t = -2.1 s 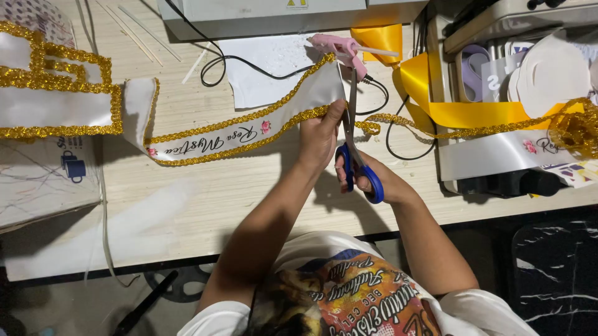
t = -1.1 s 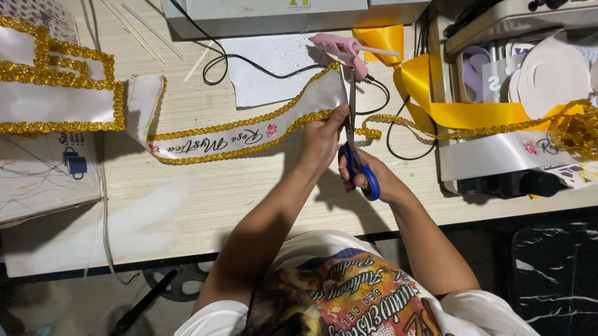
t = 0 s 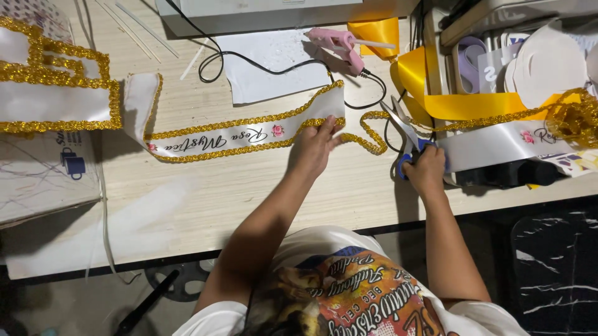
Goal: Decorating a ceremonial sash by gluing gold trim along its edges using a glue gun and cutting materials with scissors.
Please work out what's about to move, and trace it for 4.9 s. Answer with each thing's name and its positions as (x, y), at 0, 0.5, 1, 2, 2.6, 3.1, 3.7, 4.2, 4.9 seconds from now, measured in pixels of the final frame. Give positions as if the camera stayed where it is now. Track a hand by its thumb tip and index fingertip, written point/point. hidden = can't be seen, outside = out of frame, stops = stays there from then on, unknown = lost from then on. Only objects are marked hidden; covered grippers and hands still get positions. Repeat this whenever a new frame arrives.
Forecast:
white Rosa Mystica sash with gold edging: (234, 137) (234, 137) (237, 143) (311, 126) (308, 128) (300, 138) (292, 135) (292, 135) (297, 131)
long strand of gold trim: (377, 135) (377, 135) (377, 135) (377, 135) (339, 168) (177, 313) (163, 246) (170, 215) (171, 214)
left hand: (329, 116)/(339, 121) (337, 123)/(344, 134) (352, 134)/(355, 140) (238, 134)/(243, 145) (235, 143)/(251, 151) (248, 146)/(270, 160) (205, 162)/(220, 167) (167, 151)/(173, 156) (208, 162)/(201, 161)
right hand: (404, 163)/(426, 150) (407, 163)/(429, 149) (362, 130)/(365, 134) (458, 110)/(472, 102) (339, 161)/(341, 156) (275, 235)/(272, 232) (235, 168)/(235, 164) (299, 163)/(298, 162) (249, 136)/(252, 132)

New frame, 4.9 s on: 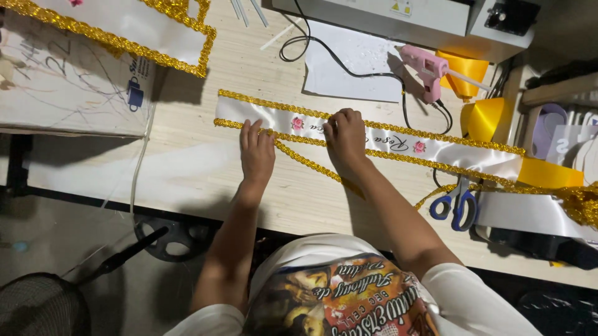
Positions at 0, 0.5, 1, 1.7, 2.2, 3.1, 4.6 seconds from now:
long strand of gold trim: (341, 180) (358, 193) (362, 190) (358, 187) (355, 182) (321, 173) (320, 171)
pink glue gun: (427, 66) (427, 66) (427, 66) (427, 66) (440, 65) (251, 91) (247, 78)
right hand: (326, 125)/(331, 122) (433, 116)/(430, 120) (462, 92)/(463, 91) (467, 97)/(465, 90) (434, 92)/(452, 75) (259, 99)/(262, 94) (261, 86)/(266, 79)

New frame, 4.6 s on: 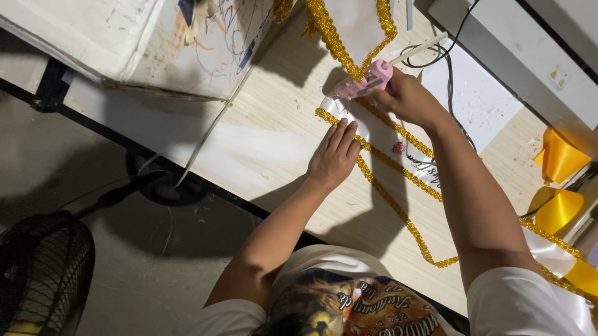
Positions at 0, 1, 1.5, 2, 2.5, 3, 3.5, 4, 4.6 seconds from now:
long strand of gold trim: (402, 216) (401, 215) (411, 227) (424, 244) (431, 206) (430, 160) (415, 142) (416, 113) (408, 99)
pink glue gun: (368, 81) (383, 70) (430, 88) (540, 151) (535, 133) stops
left hand: (357, 146)/(353, 144) (356, 146)/(353, 143) (358, 149)/(354, 147) (368, 157)/(366, 152) (357, 140)/(358, 134) (352, 124)/(346, 116) (332, 102)/(327, 94) (338, 97)/(342, 82) (322, 95)/(320, 96)
right hand: (373, 94)/(377, 86) (384, 84)/(387, 76) (426, 104)/(428, 97) (520, 159)/(524, 156) (514, 192)/(519, 190) (381, 115)/(374, 105) (366, 118)/(359, 117) (358, 89)/(351, 89) (355, 78)/(352, 66)

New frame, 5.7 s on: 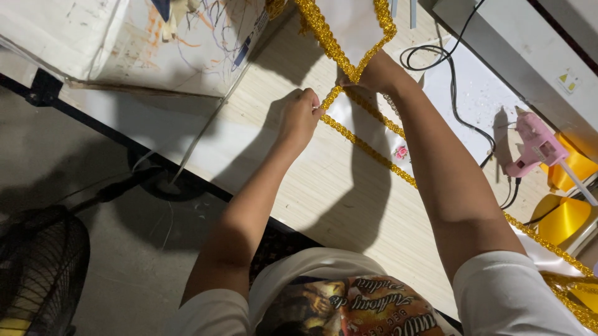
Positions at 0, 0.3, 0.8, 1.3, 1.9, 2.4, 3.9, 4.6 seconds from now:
long strand of gold trim: (392, 105) (332, 97) (331, 96) (329, 94) (404, 117) (404, 116) (416, 126) (421, 127)
left hand: (323, 109)/(314, 105) (322, 109)/(314, 107) (318, 121)/(319, 114) (322, 131)/(324, 122) stops
right hand: (340, 85)/(341, 74) (341, 85)/(344, 65) (341, 81)/(343, 69) (340, 73)/(345, 58) (335, 108)/(332, 85) (343, 106)/(333, 85) (358, 91)/(353, 84) (348, 92)/(343, 82)

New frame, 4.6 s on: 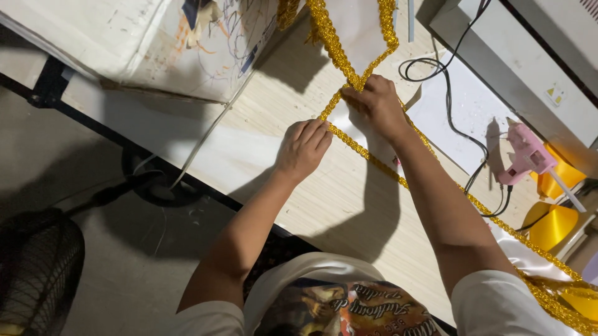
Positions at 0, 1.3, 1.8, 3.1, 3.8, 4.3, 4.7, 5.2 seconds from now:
right hand: (350, 102)/(345, 92) (360, 109)/(348, 111) (339, 120)/(335, 115) (351, 99)/(355, 103) (359, 93)/(358, 91) (332, 130)/(334, 126) (331, 125)/(328, 117) (347, 105)/(346, 105)

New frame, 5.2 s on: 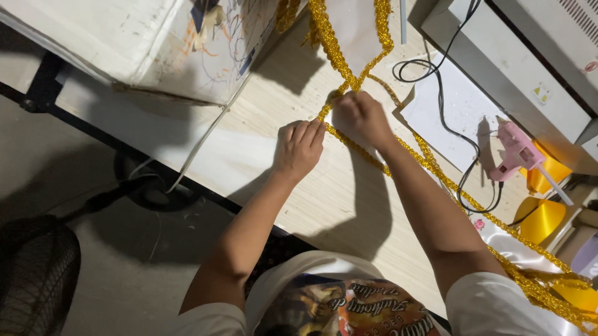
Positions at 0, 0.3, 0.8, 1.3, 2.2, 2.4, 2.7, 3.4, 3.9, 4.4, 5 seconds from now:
blue-handled scissors: hidden hidden hidden (474, 287) (474, 287) (474, 287) (474, 287) (456, 269) (439, 228) (417, 180) (412, 170)
white Rosa Mystica sash with gold edging: (453, 201) (453, 201) (453, 201) (474, 237) outside outside outside outside hidden hidden hidden
long strand of gold trim: (419, 142) (420, 143) (427, 154) (424, 156) (463, 203) (475, 216) (476, 218) (464, 200) (458, 174) (447, 160) (436, 154)
left hand: (320, 135)/(321, 124) (319, 133)/(321, 124) (316, 137)/(322, 127) (310, 125)/(317, 119) (372, 148)/(381, 131) (391, 158)/(399, 146) (399, 161)/(408, 152) (400, 144)/(408, 134) (390, 135)/(410, 113) (389, 145)/(411, 109) (386, 145)/(400, 122)
right hand: (342, 104)/(341, 104) (346, 99)/(348, 100) (355, 96)/(351, 94) (342, 101)/(346, 103) (380, 142)/(378, 140) (411, 159)/(409, 152) (471, 252)/(474, 253) (451, 275)/(472, 270) (438, 274)/(436, 232) (422, 223)/(408, 187) (421, 217)/(403, 181)

